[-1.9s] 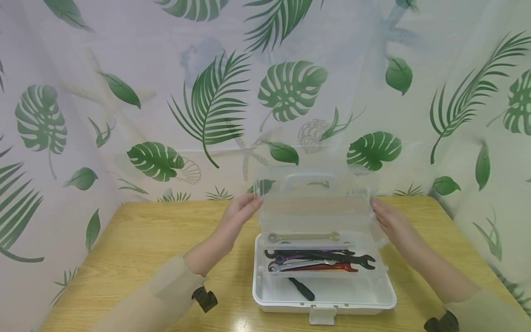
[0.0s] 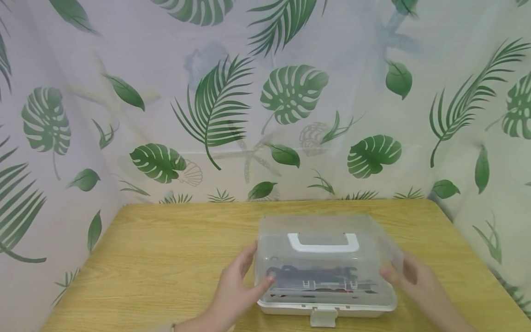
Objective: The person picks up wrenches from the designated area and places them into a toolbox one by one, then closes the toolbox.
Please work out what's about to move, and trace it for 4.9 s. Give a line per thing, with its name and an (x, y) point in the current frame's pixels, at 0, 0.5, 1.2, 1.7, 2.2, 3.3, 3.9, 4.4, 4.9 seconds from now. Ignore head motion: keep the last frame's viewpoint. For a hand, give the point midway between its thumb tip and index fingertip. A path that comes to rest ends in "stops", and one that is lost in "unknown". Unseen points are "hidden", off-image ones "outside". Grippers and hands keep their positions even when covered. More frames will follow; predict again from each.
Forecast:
left hand: (275, 251) (275, 264) (274, 266) (273, 268) (274, 271) (308, 282) (323, 289) (327, 285) (329, 284)
right hand: (383, 249) (380, 262) (379, 265) (380, 266) (377, 267) (348, 282) (343, 285) (340, 286) (339, 286)

